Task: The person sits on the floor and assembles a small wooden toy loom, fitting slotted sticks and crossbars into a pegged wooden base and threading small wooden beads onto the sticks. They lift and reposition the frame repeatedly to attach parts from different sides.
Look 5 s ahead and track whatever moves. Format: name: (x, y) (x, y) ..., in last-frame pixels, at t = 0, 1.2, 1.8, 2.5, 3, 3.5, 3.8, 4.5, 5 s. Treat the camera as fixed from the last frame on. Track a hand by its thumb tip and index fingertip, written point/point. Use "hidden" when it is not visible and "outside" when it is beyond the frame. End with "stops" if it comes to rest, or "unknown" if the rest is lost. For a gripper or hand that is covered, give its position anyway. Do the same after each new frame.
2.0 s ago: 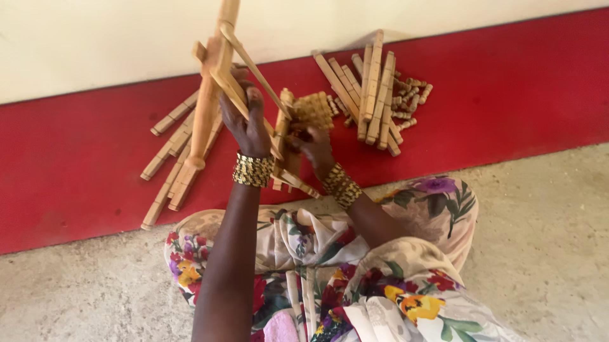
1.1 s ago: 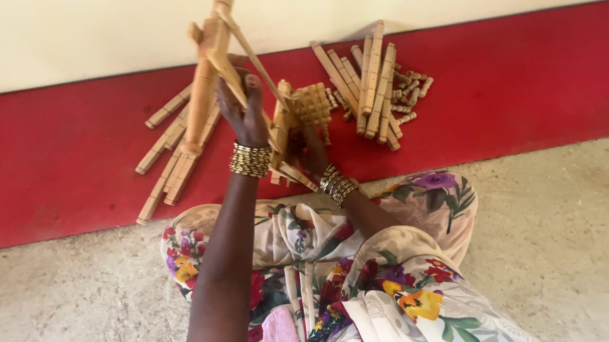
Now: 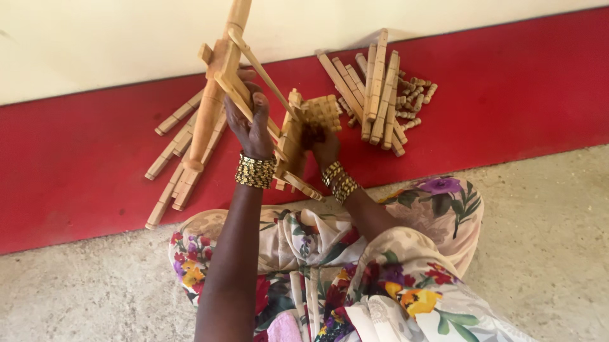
wooden toy frame with slatted base and crossbar: (279, 133) (273, 128) (289, 127) (290, 126) (291, 131) (287, 137) (292, 137) (285, 135) (295, 141)
small orange and black rag: (311, 135) (281, 116) (279, 83) (297, 146) (295, 81) (299, 109) (289, 69) (249, 122) (291, 74)
left hand: (260, 96)/(251, 84) (265, 101)/(265, 81) (261, 109)/(277, 65) (274, 93)/(281, 79) (286, 100)/(277, 84) (283, 99)/(240, 69) (302, 93)/(253, 56) (276, 79)/(246, 45) (291, 94)/(256, 56)
right hand: (307, 130)/(309, 121) (273, 119)/(273, 106) (288, 87)/(288, 72) (295, 153)/(295, 145) (288, 83)/(290, 71) (296, 109)/(297, 102) (316, 66)/(300, 60) (277, 122)/(272, 111) (315, 63)/(296, 62)

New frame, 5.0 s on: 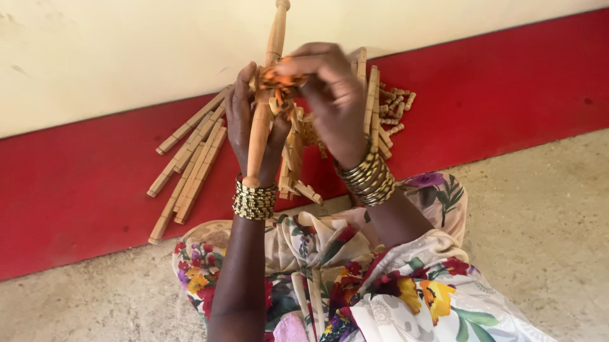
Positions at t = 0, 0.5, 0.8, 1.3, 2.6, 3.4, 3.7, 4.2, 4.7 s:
wooden toy frame with slatted base and crossbar: (288, 145) (282, 148) (280, 146) (278, 144) (270, 142) (270, 142) (273, 143) (274, 143) (287, 146)
small orange and black rag: (281, 84) (265, 101) (280, 111) (316, 113) (304, 148) (297, 140) (303, 180) (298, 127) (283, 25)
left hand: (282, 105)/(249, 72) (267, 110)/(229, 75) (264, 108)/(226, 73) (254, 105)/(217, 73) (224, 98)/(187, 72) (225, 116)/(189, 76) (227, 114)/(191, 73) (244, 102)/(203, 77) (272, 117)/(240, 85)
right hand: (301, 74)/(284, 72) (280, 105)/(269, 104) (308, 115)/(309, 109) (327, 115)/(327, 102) (298, 149)/(303, 141) (297, 143)/(295, 132) (296, 175)/(290, 172) (295, 129)/(294, 113) (293, 33)/(268, 20)

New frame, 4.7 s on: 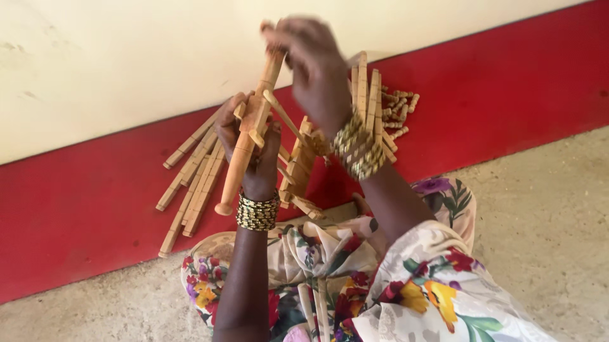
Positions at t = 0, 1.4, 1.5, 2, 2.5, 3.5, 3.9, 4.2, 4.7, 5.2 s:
wooden toy frame with slatted base and crossbar: (288, 158) (273, 156) (269, 154) (272, 157) (273, 148) (276, 182) stops
small orange and black rag: (277, 40) (285, 171) (280, 147) (300, 160) (290, 175) (317, 189) (318, 176) (322, 172) (315, 181) (307, 190)
left hand: (272, 129)/(238, 100) (239, 113)/(210, 84) (242, 109)/(212, 87) (232, 115)/(205, 98) (264, 141)/(242, 131) (247, 173)/(255, 176) (294, 182)/(273, 176) (299, 192)/(289, 183) (301, 195)/(298, 191) (301, 196)/(298, 189)
right hand: (287, 47)/(261, 37) (279, 171)/(283, 172) (281, 145)/(282, 146) (294, 152)/(293, 147) (281, 180)/(275, 177) (318, 192)/(314, 188) (319, 177)/(317, 174) (320, 176)/(314, 172) (290, 165)/(285, 157) (310, 187)/(302, 184)

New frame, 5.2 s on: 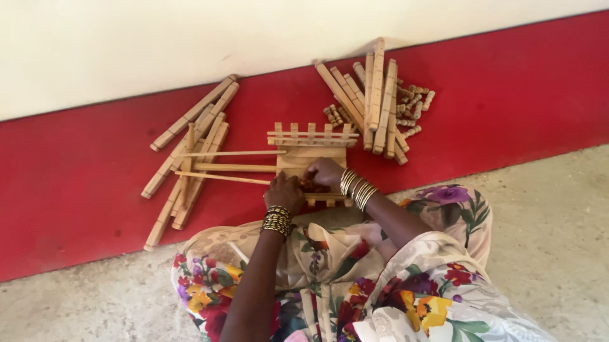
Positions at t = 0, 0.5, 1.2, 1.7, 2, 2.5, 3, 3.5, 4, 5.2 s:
small orange and black rag: (306, 182) (302, 166) (288, 181) (331, 158) (308, 158) (306, 168) (302, 156) (305, 158) hidden (308, 180)
left hand: (299, 187)/(295, 179) (297, 185)/(293, 173) (273, 161)/(276, 162) (285, 170)/(280, 172) (300, 174)/(292, 160) (300, 166)/(295, 160) (314, 156)/(297, 152) (303, 155)/(310, 143) (287, 168)/(280, 172) (313, 179)/(309, 165)
right hand: (310, 179)/(301, 175) (297, 163)/(296, 160) (285, 181)/(279, 181) (330, 159)/(322, 158) (303, 160)/(297, 156) (298, 172)/(294, 155) (298, 190)/(300, 189) (302, 187)/(307, 187) (302, 186)/(306, 188) (307, 180)/(306, 171)

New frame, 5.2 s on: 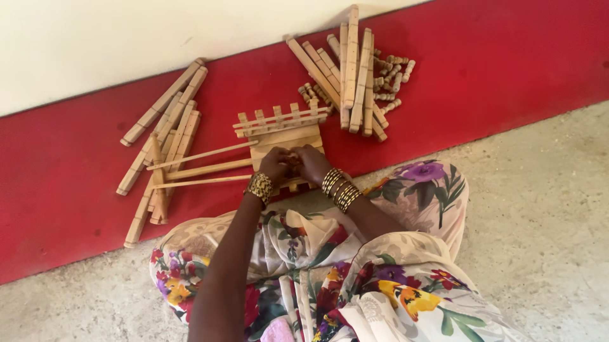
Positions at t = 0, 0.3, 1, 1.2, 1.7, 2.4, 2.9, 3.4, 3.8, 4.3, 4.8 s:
small orange and black rag: (291, 163) (306, 153) (285, 151) (278, 150) (282, 132) (306, 151) (309, 153) (312, 155) (302, 134) (314, 138) (299, 167)
left hand: (296, 162)/(291, 148) (271, 164)/(269, 159) (294, 167)/(279, 161) (293, 172)/(274, 152) (298, 168)/(274, 140) (297, 170)/(275, 141) (289, 172)/(263, 133) (278, 169)/(270, 133) (274, 166)/(269, 134) (275, 160)/(268, 140) (204, 148)/(208, 157)
right hand: (290, 164)/(288, 154) (306, 149)/(302, 147) (301, 131)/(296, 125) (271, 148)/(269, 144) (285, 137)/(278, 134) (307, 140)/(307, 140) (270, 158)/(263, 152) (308, 156)/(300, 154) (297, 142)/(292, 138) (312, 141)/(308, 142) (294, 172)/(292, 170)

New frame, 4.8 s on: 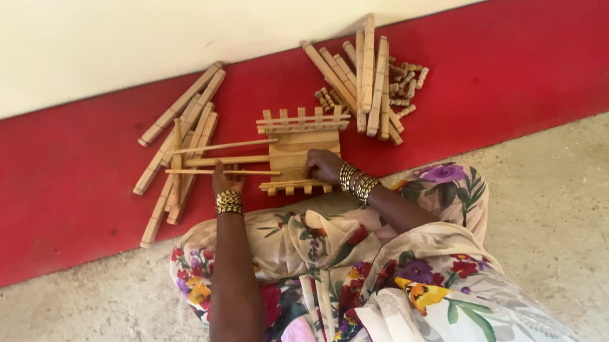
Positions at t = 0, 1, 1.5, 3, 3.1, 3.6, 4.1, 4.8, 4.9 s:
wooden toy frame with slatted base and crossbar: (269, 159) (282, 133) (276, 138) (277, 134) (277, 136) (274, 128) (282, 133) stops
small orange and black rag: (311, 171) (266, 69) (291, 125) (269, 82) (271, 95) (277, 139) (292, 90) (257, 58) (255, 75)
left hand: (217, 150)/(219, 160) (252, 91)/(245, 71) (247, 88)/(245, 75) (254, 88)/(251, 62) (252, 88)/(246, 58) (243, 84)/(236, 58) (259, 83)/(259, 67) (271, 89)/(269, 68) (280, 89)/(278, 70)
right hand: (306, 175)/(304, 173) (276, 75)/(270, 69) (288, 115)/(291, 116) (278, 102)/(277, 91) (263, 102)/(263, 94) (283, 135)/(282, 131) (309, 81)/(304, 66) (268, 79)/(265, 55) (271, 92)/(269, 69)

